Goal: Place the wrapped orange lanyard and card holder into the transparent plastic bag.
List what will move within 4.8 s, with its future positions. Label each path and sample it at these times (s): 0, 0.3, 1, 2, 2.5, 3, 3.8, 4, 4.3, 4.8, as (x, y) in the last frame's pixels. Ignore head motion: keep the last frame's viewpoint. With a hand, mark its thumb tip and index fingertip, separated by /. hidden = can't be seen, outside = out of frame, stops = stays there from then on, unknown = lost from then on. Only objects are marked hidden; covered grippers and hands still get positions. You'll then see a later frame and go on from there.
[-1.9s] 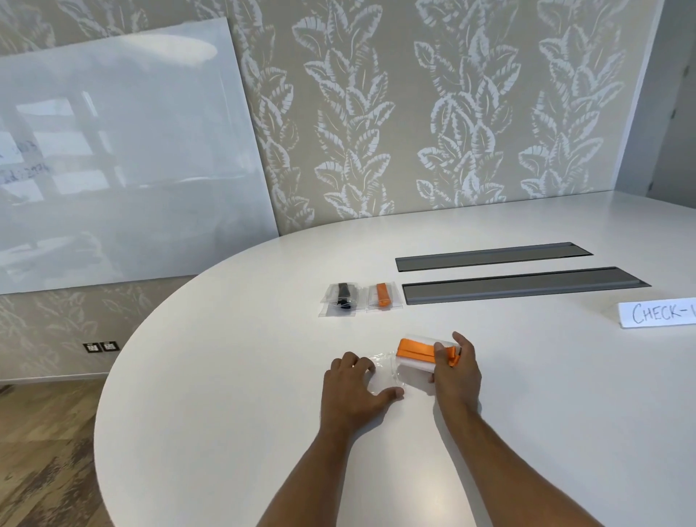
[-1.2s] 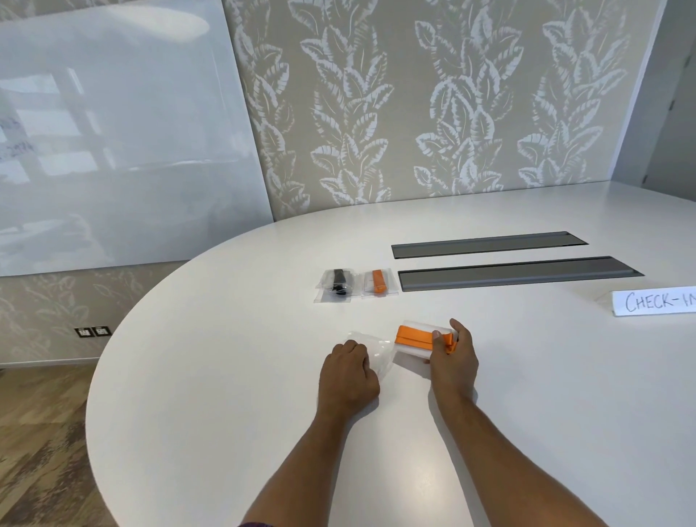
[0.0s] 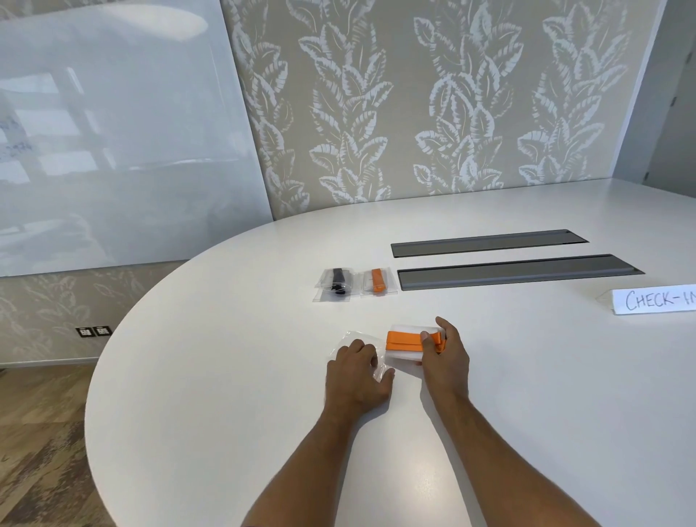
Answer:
orange lanyard wrapped on card holder: (414, 342) (415, 343) (415, 341) (400, 349) (404, 346) (403, 345) (394, 339) (387, 340) (382, 337) (380, 340)
transparent plastic bag: (364, 348) (364, 347) (364, 344) (340, 351) (346, 340) (351, 338) (365, 332) stops
left hand: (391, 371)/(374, 370) (391, 366)/(374, 370) (376, 360)/(373, 370) (374, 351)/(373, 361) (380, 348)/(375, 357) (373, 356)/(374, 358) (393, 361)/(380, 344) (377, 363)/(376, 346) (382, 363)/(379, 340) (387, 359)/(385, 343)
right hand: (427, 333)/(438, 319) (429, 333)/(440, 320) (429, 332)/(441, 319) (410, 339)/(417, 322) (415, 337)/(422, 320) (409, 338)/(419, 320) (410, 336)/(409, 323) (402, 338)/(399, 326) (394, 342)/(397, 324) (387, 349)/(394, 335)

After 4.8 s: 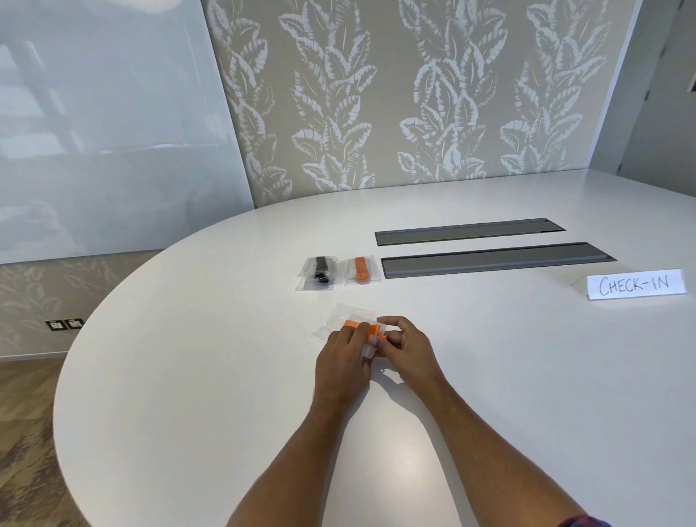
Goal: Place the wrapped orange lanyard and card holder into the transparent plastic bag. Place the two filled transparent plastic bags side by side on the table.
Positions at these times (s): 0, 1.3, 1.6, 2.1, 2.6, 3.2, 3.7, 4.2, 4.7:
orange lanyard wrapped on card holder: (363, 328) (365, 330) (364, 327) (368, 325) (372, 325) (371, 326) (378, 312) (373, 297) (364, 278)
transparent plastic bag: (350, 323) (367, 329) (370, 324) (375, 323) (377, 324) (376, 326) (381, 312) (374, 300) (365, 284)
left hand: (370, 347)/(368, 330) (367, 349)/(378, 318) (369, 355)/(376, 315) (369, 351)/(374, 325) (363, 360)/(369, 352) (371, 356)/(376, 357) (370, 331)/(369, 331) (351, 314)/(352, 304) (348, 294)/(348, 286)
right hand: (370, 336)/(377, 322) (382, 342)/(378, 347) (382, 343)/(380, 348) (386, 341)/(383, 346) (384, 348)/(383, 354) (389, 337)/(395, 331) (405, 333)/(408, 313) (379, 332)/(382, 312) (371, 325)/(383, 299)

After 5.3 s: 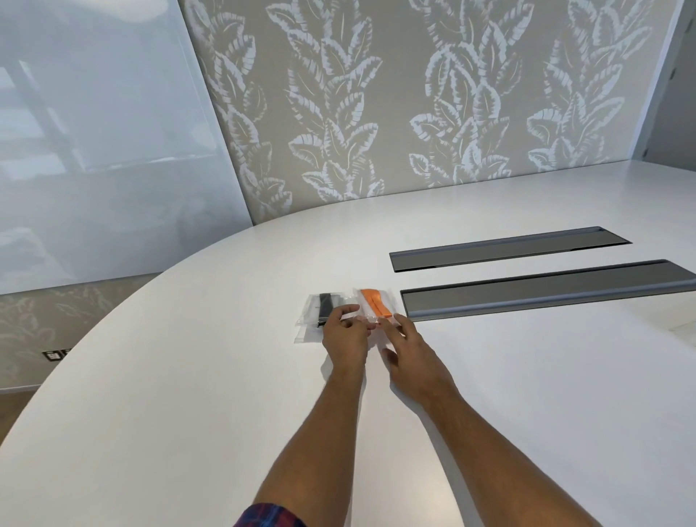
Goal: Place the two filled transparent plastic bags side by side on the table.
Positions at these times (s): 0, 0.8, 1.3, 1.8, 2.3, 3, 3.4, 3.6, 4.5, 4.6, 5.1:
orange lanyard wrapped on card holder: (377, 305) (377, 303) (372, 301) (375, 300) (374, 305) (374, 300) (374, 302) (368, 303) (357, 317) (357, 325) (366, 355)
transparent plastic bag: (377, 309) (377, 306) (372, 302) (376, 302) (374, 308) (371, 305) (371, 307) (366, 307) (356, 321) (355, 328) (364, 359)
bagged black lanyards: (322, 312) (322, 312) (322, 312) (322, 312) (322, 312) (326, 311) (334, 312) (341, 315) (337, 323) (337, 329) (344, 358)
left hand: (360, 329)/(359, 311) (372, 325)/(377, 309) (376, 333)/(381, 324) (374, 342)/(372, 312) (366, 344)/(371, 330) (345, 316)/(302, 292) (353, 323)/(328, 296) (359, 329)/(338, 297) (338, 324)/(344, 318) (339, 336)/(343, 325) (354, 375)/(351, 350)
right hand: (387, 348)/(383, 318) (385, 345)/(381, 315) (383, 347)/(380, 314) (379, 344)/(383, 312) (385, 341)/(386, 316) (374, 311)/(388, 288) (372, 312)/(379, 299) (370, 314)/(372, 300) (364, 335)/(361, 317) (363, 343)/(360, 324) (373, 376)/(366, 352)

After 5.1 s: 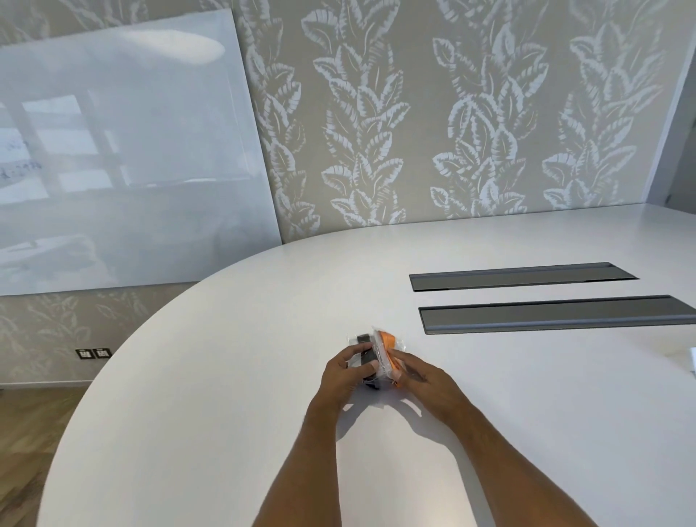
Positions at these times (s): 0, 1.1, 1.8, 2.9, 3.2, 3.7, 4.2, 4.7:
orange lanyard wrapped on card holder: (389, 354) (489, 407) (694, 424) outside outside outside outside outside
transparent plastic bag: (387, 358) (487, 411) (690, 428) outside outside outside outside outside
bagged black lanyards: (368, 360) (455, 406) (635, 429) (665, 450) (670, 444) outside outside outside
left hand: (379, 369)/(376, 350) (475, 413)/(468, 392) (673, 425)/(647, 406) outside/(634, 404) outside/(642, 406) outside outside outside
right hand: (394, 372)/(389, 352) (491, 418)/(504, 393) outside/(689, 406) outside outside outside outside outside

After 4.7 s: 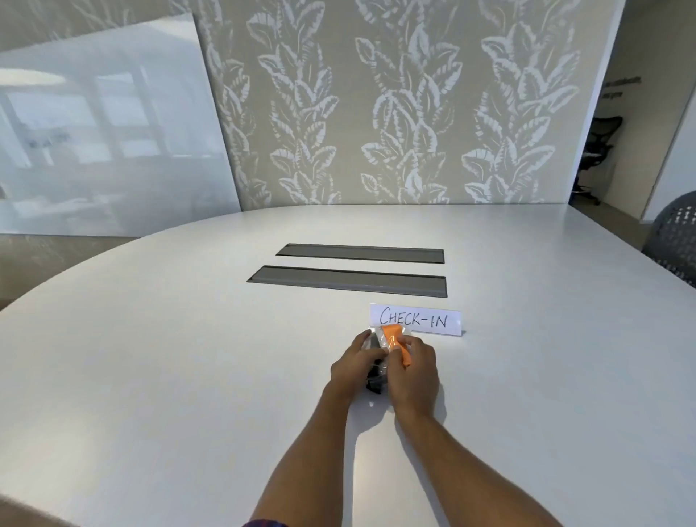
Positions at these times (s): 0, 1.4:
transparent plastic bag: (393, 344) (408, 340)
bagged black lanyards: (375, 361) (394, 359)
left hand: (388, 356)/(377, 333) (396, 354)/(406, 334)
right hand: (398, 350)/(400, 339) (416, 347)/(416, 339)

